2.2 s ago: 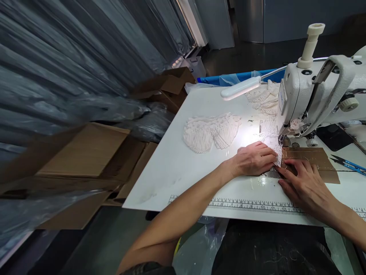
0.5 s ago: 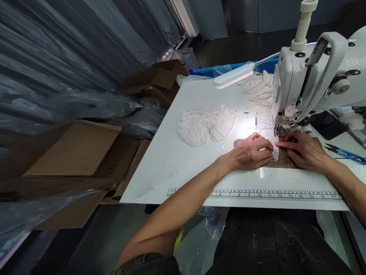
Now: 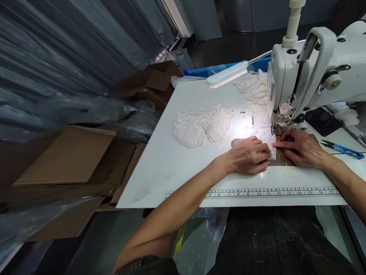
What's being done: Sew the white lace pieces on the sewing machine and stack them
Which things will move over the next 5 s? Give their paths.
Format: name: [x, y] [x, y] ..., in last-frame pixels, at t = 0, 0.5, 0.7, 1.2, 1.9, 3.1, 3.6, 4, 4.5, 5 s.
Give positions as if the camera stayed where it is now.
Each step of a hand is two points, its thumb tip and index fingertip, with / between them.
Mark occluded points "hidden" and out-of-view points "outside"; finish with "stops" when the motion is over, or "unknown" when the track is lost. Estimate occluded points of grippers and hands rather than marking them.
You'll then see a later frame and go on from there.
white lace piece: [266, 141] [264, 140] [262, 137] [262, 132] [260, 127] [256, 121] [258, 117] [258, 122] stops
left hand: [269, 160]/[267, 159] [264, 162]/[263, 161] [263, 160]/[264, 157] [265, 158]/[266, 151] [268, 154]/[268, 145] [271, 151]/[268, 135] [264, 122]/[266, 114] [264, 105]/[264, 97] [220, 120]/[217, 116] [215, 125]/[216, 131]
right hand: [283, 148]/[272, 146] [282, 148]/[270, 146] [281, 146]/[270, 143] [279, 144]/[271, 139] [278, 144]/[271, 138] [281, 138]/[280, 131] [284, 142]/[279, 131] [284, 144]/[278, 137] [284, 145]/[279, 140] [282, 145]/[280, 141]

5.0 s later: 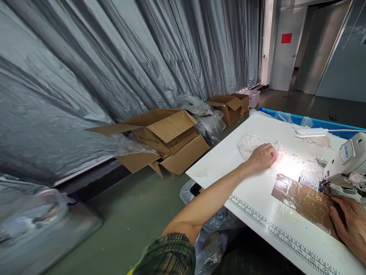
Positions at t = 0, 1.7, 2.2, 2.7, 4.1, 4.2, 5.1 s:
white lace piece: [276, 155] hidden [336, 270] [322, 212] [315, 202] [309, 208] [301, 205]
left hand: [274, 155]/[272, 160] [278, 152]/[281, 143] [323, 257]/[304, 235] [298, 187]/[297, 178] [318, 184]/[309, 189] [319, 193]/[311, 190] [299, 197]/[300, 180]

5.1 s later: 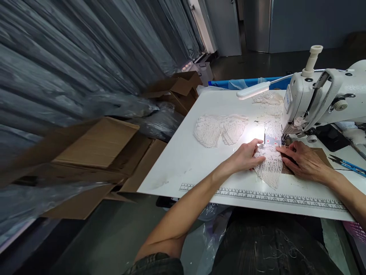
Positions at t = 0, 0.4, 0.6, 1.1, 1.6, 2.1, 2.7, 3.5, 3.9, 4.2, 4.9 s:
white lace piece: [269, 164] [268, 165] [267, 164] [265, 164] [266, 164] [265, 165] [265, 165] [270, 164] [273, 158] stops
left hand: [265, 159]/[264, 143] [263, 161]/[263, 144] [263, 161]/[263, 144] [260, 156]/[261, 143] [263, 158]/[260, 145] [264, 157]/[260, 144] [260, 152]/[258, 142] [277, 161]/[275, 149] [280, 153]/[277, 143] [280, 153]/[278, 143] [282, 153]/[278, 146]
right hand: [284, 157]/[276, 149] [284, 159]/[275, 149] [283, 159]/[276, 152] [287, 161]/[276, 156] [289, 159]/[277, 155] [286, 167]/[274, 164] [286, 167]/[274, 164] [287, 166]/[276, 161] [289, 159]/[280, 154] stops

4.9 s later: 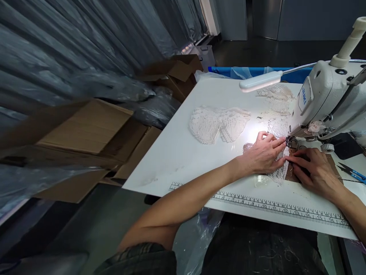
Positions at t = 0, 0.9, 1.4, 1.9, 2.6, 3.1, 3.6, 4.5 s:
white lace piece: [277, 160] [278, 157] [279, 153] [276, 148] [280, 150] [283, 152] [282, 149] [280, 150]
left hand: [287, 158]/[282, 149] [283, 160]/[281, 154] [285, 153]/[282, 147] [282, 131]/[282, 128] [281, 164]/[277, 163] [286, 157]/[283, 157] [284, 161]/[282, 163] [282, 163]/[279, 166]
right hand: [293, 165]/[284, 159] [294, 163]/[286, 156] [292, 159]/[285, 152] [294, 161]/[286, 152] [303, 159]/[295, 153] [292, 159]/[290, 158] [292, 173]/[281, 167] [296, 163]/[285, 160]

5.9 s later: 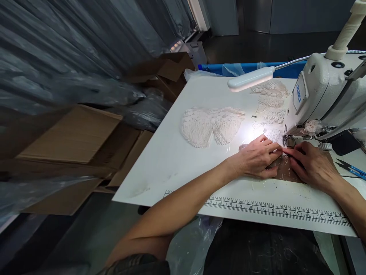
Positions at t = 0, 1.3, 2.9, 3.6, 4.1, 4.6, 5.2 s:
white lace piece: [274, 137] [272, 130] stops
white lace piece: hidden hidden hidden [191, 133] [266, 187] [286, 207] [291, 174]
left hand: [277, 166]/[278, 158] [281, 161]/[282, 143] [235, 139]/[228, 116] [186, 119]/[193, 120] [275, 197]/[275, 183] [276, 173]/[272, 155] [278, 178]/[277, 165]
right hand: [290, 158]/[282, 150] [297, 154]/[293, 147] unknown

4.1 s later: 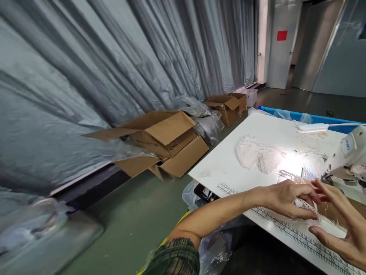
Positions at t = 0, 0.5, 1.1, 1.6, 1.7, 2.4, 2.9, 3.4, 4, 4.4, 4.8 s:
white lace piece: [306, 206] [325, 229] [328, 211] [309, 204] [309, 205] [306, 203] [305, 201] [303, 201] [303, 202] [307, 206] [309, 204]
left hand: [314, 218]/[315, 204] [318, 194]/[315, 181] [315, 208]/[313, 197] [311, 197]/[307, 180] [309, 196]/[306, 181] [307, 192]/[301, 177] [305, 193]/[300, 178] [304, 190]/[301, 179] [298, 185]/[299, 177] [316, 200]/[311, 198] [317, 208]/[310, 195]

